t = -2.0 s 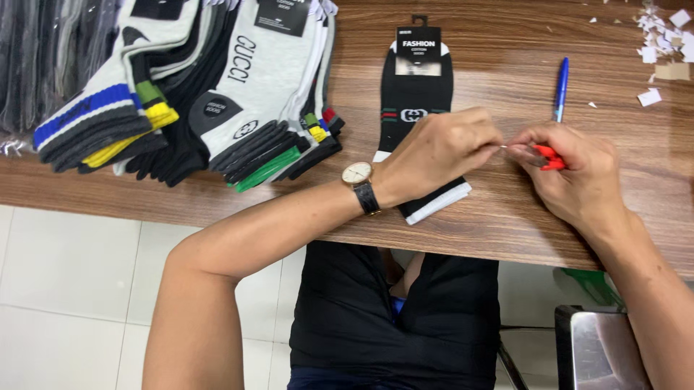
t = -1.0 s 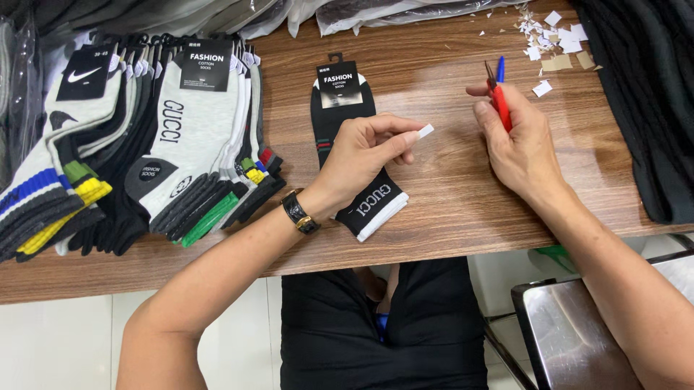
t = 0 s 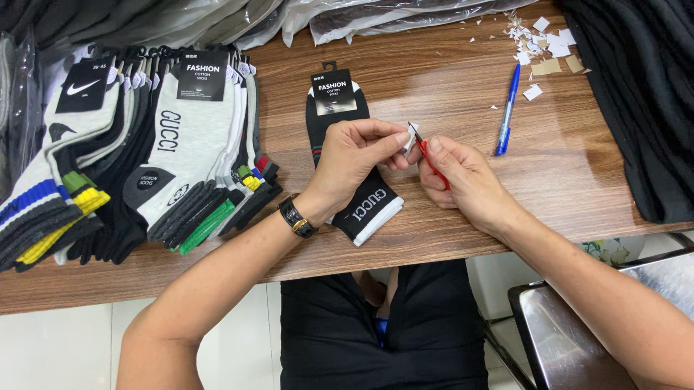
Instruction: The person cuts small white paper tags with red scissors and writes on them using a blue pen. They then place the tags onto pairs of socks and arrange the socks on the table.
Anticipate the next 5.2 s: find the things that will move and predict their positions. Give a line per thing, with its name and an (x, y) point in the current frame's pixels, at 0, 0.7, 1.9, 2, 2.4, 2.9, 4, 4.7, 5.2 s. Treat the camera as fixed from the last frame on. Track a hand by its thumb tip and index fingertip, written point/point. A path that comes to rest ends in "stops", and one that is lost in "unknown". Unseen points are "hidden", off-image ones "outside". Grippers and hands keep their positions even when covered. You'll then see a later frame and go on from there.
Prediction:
red thread snips: (432, 163) (427, 157) (431, 155) (429, 157) (424, 154) (424, 157) (431, 142) (451, 147) (439, 131)
left hand: (401, 137)/(409, 134) (401, 141)/(409, 137) (392, 128)/(396, 123) (389, 126)/(393, 120) (392, 128)/(396, 124) (392, 132)/(396, 127) (395, 134)/(401, 123) (406, 149)/(415, 135) (403, 138)/(407, 130)
right hand: (435, 141)/(416, 166) (435, 140)/(417, 166) (439, 139)/(418, 163) (437, 141)/(416, 165) (433, 141)/(414, 167) (433, 142)/(414, 169) (443, 143)/(424, 163) (425, 147)/(426, 136) (436, 140)/(421, 141)

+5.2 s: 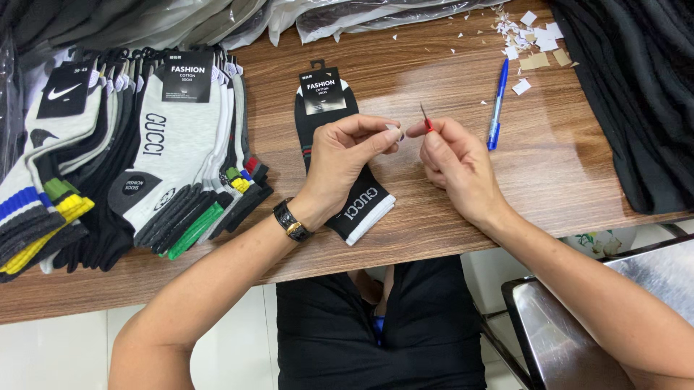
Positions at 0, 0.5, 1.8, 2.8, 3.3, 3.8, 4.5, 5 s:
red thread snips: (429, 128) (418, 138) (420, 141) (430, 150) (425, 148) (426, 149) (422, 143) (423, 144)
right hand: (427, 137)/(412, 138) (417, 148)/(405, 148) stops

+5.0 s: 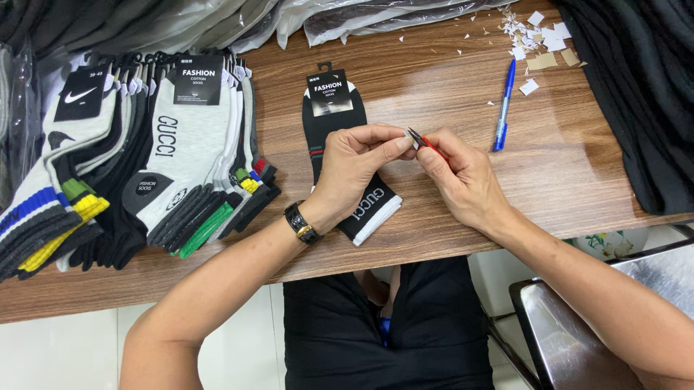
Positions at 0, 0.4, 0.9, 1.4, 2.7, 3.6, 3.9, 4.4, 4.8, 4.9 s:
red thread snips: (429, 145) (485, 88) (553, 86) (569, 91) stops
small white paper tag: (412, 139) (408, 138) (407, 136) (413, 139) (418, 143) (428, 128) stops
blue ballpoint pen: (505, 104) (505, 104) (505, 104) (505, 104) (505, 104) (505, 104) (493, 125) (539, 86) (528, 70) (533, 86)
left hand: (402, 143)/(409, 135) (400, 141)/(405, 135) (402, 141)/(405, 130) (402, 143)/(406, 135) (412, 152)/(419, 139) (402, 146)/(411, 132) (436, 173)/(445, 129) (426, 193)/(430, 147) (422, 189)/(426, 149) (420, 188)/(424, 145)
right hand: (423, 153)/(413, 153) (467, 105)/(475, 116) (529, 90)/(563, 83) (423, 159)/(421, 133) (433, 139)/(421, 147) (530, 116)/(512, 96) (500, 126)/(496, 110) (564, 57)/(556, 72) (558, 45)/(534, 63) (559, 51)/(524, 82)

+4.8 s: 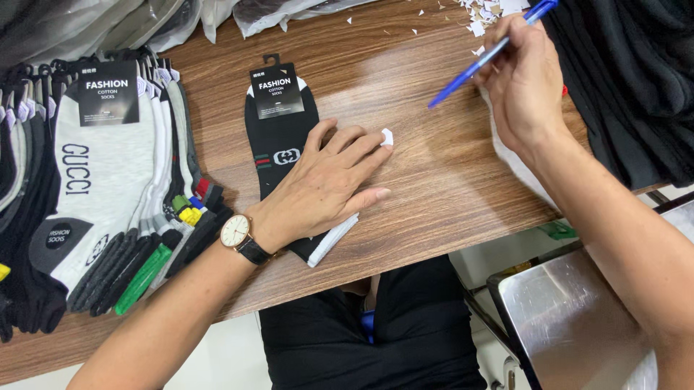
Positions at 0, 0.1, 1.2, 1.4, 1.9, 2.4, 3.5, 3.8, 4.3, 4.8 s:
blue ballpoint pen: (493, 52) (498, 71) (442, 78) (440, 79) (438, 81) (437, 81) (443, 88) stops
left hand: (386, 196)/(388, 148) (384, 195)/(385, 144) (380, 197)/(381, 145) (380, 198)/(381, 146) (380, 198)/(381, 144) (381, 198)/(380, 145) (376, 193)/(380, 147) (372, 193)/(379, 146) stops
right hand: (524, 19)/(499, 41) (525, 25)/(489, 62) (398, 115)/(411, 112) (396, 118)/(411, 112) (395, 119)/(410, 114) (396, 121)/(412, 117) (397, 124)/(410, 121) (397, 127)/(411, 122) (399, 131)/(412, 126) (399, 132)/(413, 128)

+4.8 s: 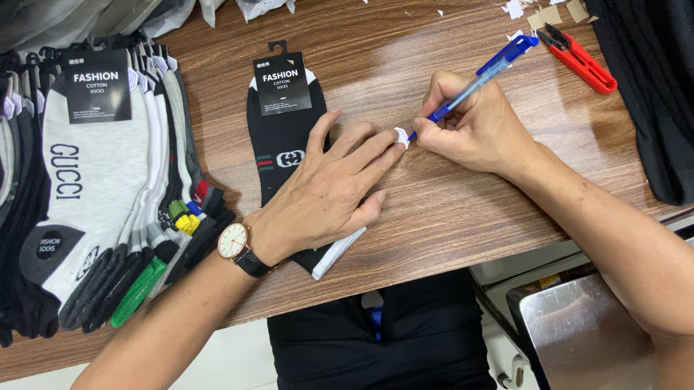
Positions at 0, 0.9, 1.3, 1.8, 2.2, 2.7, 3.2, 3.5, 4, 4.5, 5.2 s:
small white paper tag: (402, 136) (404, 141) (407, 148) (410, 148) (410, 148) (410, 148) (410, 148) (410, 154) stops
left hand: (381, 197)/(397, 147) (380, 195)/(399, 152) (380, 210)/(403, 163) (380, 204)/(403, 159) (380, 205)/(403, 161) (381, 205)/(402, 161) (381, 205)/(404, 160) (376, 208)/(406, 164) (377, 204)/(401, 159) stops
right hand: (417, 129)/(433, 124) (417, 132)/(434, 127) (418, 133)/(433, 128) (421, 128)/(437, 123) (418, 131)/(435, 126) (416, 135)/(434, 130) (416, 136)/(436, 133) (417, 135)/(436, 131) (419, 138)/(438, 133) (419, 143)/(438, 138) (420, 146)/(437, 142)

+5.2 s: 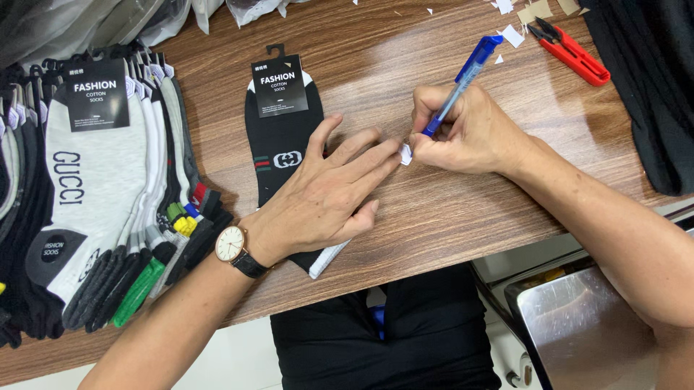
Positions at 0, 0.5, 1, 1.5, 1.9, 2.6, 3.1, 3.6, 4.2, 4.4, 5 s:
blue ballpoint pen: (457, 93) (456, 92) (455, 95) (472, 81) (477, 73) (459, 98) (454, 101) (456, 99) (457, 101) stops
right hand: (412, 146)/(429, 141) (415, 144)/(430, 138) (413, 151)/(430, 144) (416, 133)/(430, 128) (415, 109)/(428, 104) (402, 138)/(418, 130) (399, 141)/(417, 134) (401, 142)/(420, 134) (404, 145)/(422, 137) (405, 148)/(422, 138) (406, 151)/(423, 141)

